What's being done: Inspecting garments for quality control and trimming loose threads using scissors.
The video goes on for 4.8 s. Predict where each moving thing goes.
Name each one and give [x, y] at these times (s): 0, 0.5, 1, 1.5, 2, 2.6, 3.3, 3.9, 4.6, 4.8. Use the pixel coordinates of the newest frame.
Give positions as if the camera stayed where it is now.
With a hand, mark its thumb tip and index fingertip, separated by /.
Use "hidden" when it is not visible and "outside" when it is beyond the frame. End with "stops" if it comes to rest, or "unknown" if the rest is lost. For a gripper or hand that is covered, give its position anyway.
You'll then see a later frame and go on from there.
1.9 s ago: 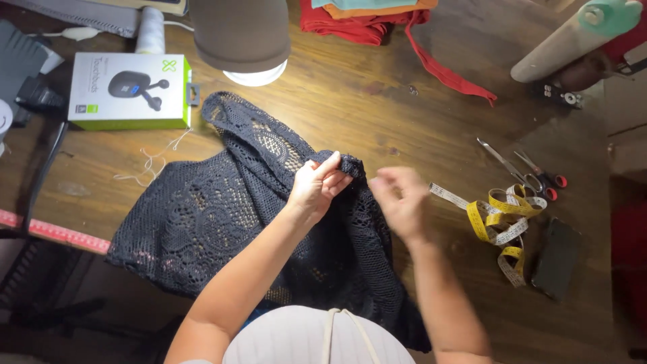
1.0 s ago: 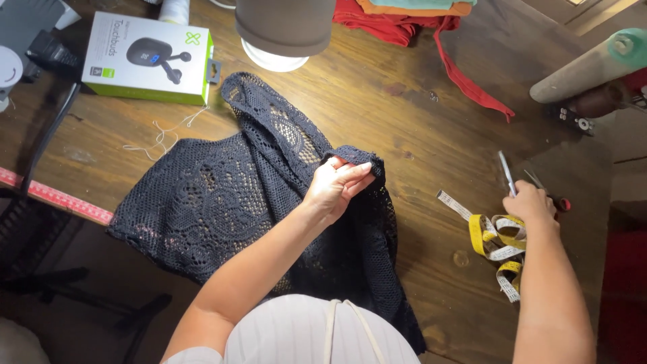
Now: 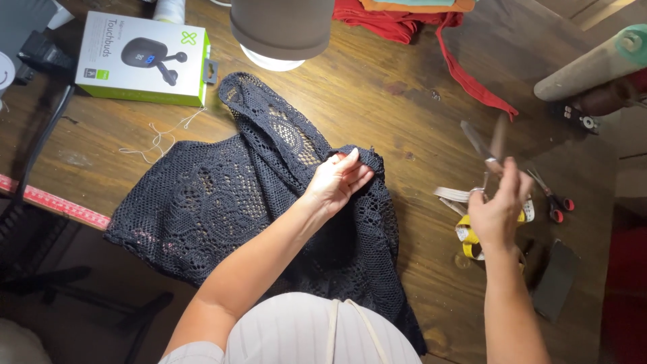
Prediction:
large silver scissors: [492, 162] [585, 181] [420, 195] [400, 183] [404, 182] [411, 181] [415, 177] [470, 159] [478, 160] [478, 160]
yellow and white measuring tape: [475, 224] [482, 233] [494, 231] stops
left hand: [358, 151]/[345, 165] [364, 156]/[347, 167] [380, 169]/[361, 167] [372, 176]/[358, 171] [381, 176]/[367, 168] [389, 167]/[368, 165] [404, 171]/[387, 162] [372, 166]/[358, 172] [359, 195]/[345, 200] [367, 199]/[355, 194]
right hand: [476, 194]/[500, 163] [518, 191]/[580, 185] [410, 231]/[430, 200] [402, 220]/[413, 186] [408, 220]/[420, 192] [415, 218]/[425, 197] [414, 216]/[427, 192] [456, 185]/[477, 168] [367, 146]/[369, 139] [396, 152]/[395, 151]

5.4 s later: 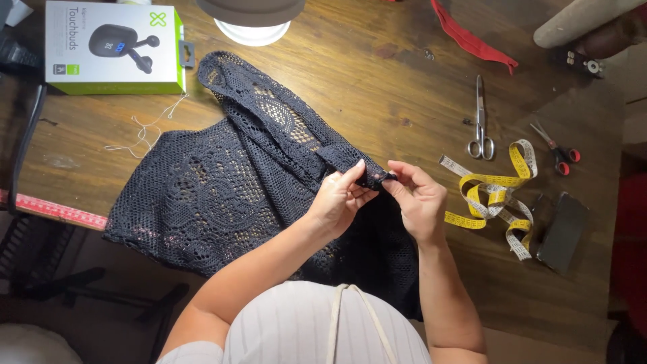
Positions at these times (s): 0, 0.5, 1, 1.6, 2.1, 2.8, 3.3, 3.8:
black lace garment: [269, 197] [271, 196] [301, 204] [310, 192] [299, 191] [298, 189] [329, 193] [391, 202]
left hand: [366, 162]/[368, 173] [368, 151]/[374, 163] [340, 157]/[336, 116] [294, 86]/[288, 79] [247, 73]/[270, 73] [250, 76]/[242, 66] unknown
right hand: [381, 181]/[390, 162] [379, 186]/[401, 158] [447, 137]/[446, 124] [450, 150]/[461, 138] [437, 153]/[444, 145] [499, 179]/[497, 181] unknown

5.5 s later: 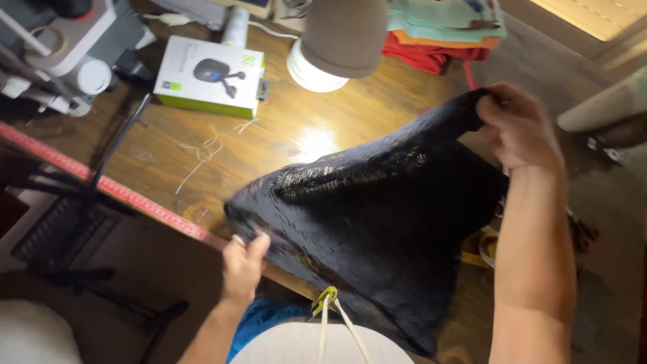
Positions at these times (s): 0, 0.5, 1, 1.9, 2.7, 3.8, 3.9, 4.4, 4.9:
black lace garment: [379, 222] [437, 191] [466, 77] [353, 204] [356, 199] [350, 223] [334, 218] [344, 231] [351, 223]
left hand: [264, 237]/[266, 237] [304, 142]/[307, 141] [281, 33]/[268, 1] [239, 208]/[247, 180] [310, 106]/[310, 99] [340, 230]/[347, 204] [369, 241]/[381, 211] [301, 164]/[295, 158] [276, 197]/[257, 185]

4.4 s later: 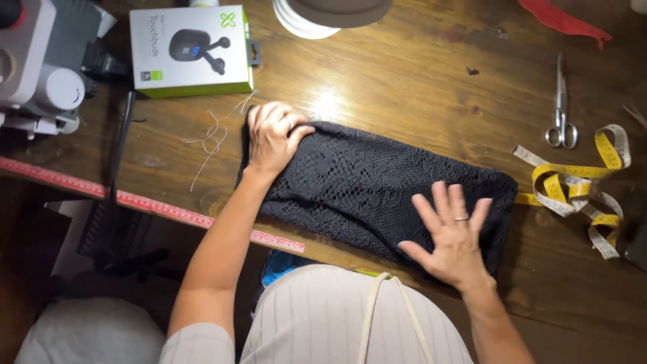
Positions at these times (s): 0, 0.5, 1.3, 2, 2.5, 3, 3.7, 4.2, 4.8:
black lace garment: [374, 197] [381, 188] [452, 221] [540, 177] outside outside outside outside hidden
red garment with tie belt: [561, 20] [561, 20] [561, 20] [561, 20] [561, 20] [561, 20] outside [422, 52] [357, 134]
left hand: [314, 129]/[305, 124] [294, 172]/[272, 162] [425, 239]/[428, 184] [377, 244]/[391, 238] [333, 253]/[318, 263] [350, 188]/[342, 187] outside [370, 138]/[365, 125] [281, 139]/[276, 123]
right hand: [402, 244]/[415, 197] [344, 241]/[354, 193] [480, 226]/[513, 214] [580, 168]/[564, 148] outside outside outside outside [448, 137]/[439, 121]

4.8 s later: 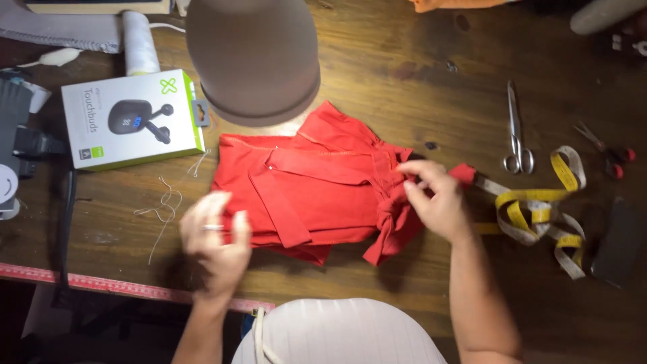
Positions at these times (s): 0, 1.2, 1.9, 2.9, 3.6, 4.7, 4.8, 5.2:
red garment with tie belt: [318, 187] [308, 204] [309, 203] [309, 198] [305, 195] [308, 193] stops
left hand: [236, 211]/[228, 197] [400, 255]/[404, 237] [390, 242]/[393, 220] [399, 246]/[411, 228] [393, 252]/[402, 239] [399, 247]/[405, 233] stops
right hand: [409, 184]/[398, 170] [396, 245]/[401, 224] [409, 228]/[412, 221] [407, 244]/[408, 223] [404, 250]/[413, 244] [408, 245]/[414, 237] stops

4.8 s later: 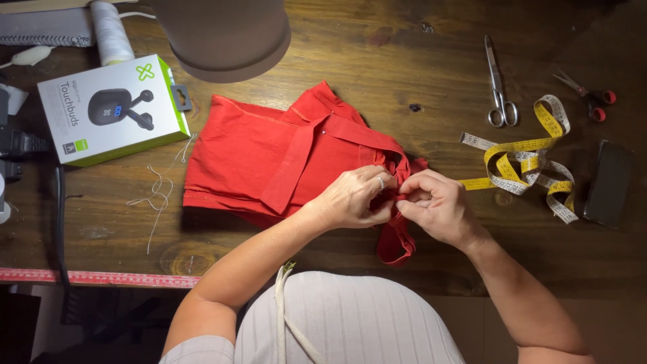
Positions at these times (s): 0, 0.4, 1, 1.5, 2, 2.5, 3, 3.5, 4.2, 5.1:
left hand: [389, 205]/[392, 190] [387, 206]/[392, 191] [360, 163]/[370, 151] [366, 181]/[373, 173] [360, 182]/[368, 171] [374, 194]/[368, 176] [380, 191]/[383, 180] [383, 194]/[383, 185] [371, 175]/[381, 171] [377, 184]/[386, 175]
right hand: [399, 201]/[402, 193] [398, 202]/[403, 195] [386, 224]/[397, 228] [379, 185]/[384, 174] [381, 188]/[385, 179] [386, 187]/[385, 186] [390, 190]/[381, 184] [390, 193]/[390, 184] [389, 181]/[383, 167] [396, 184]/[388, 181]

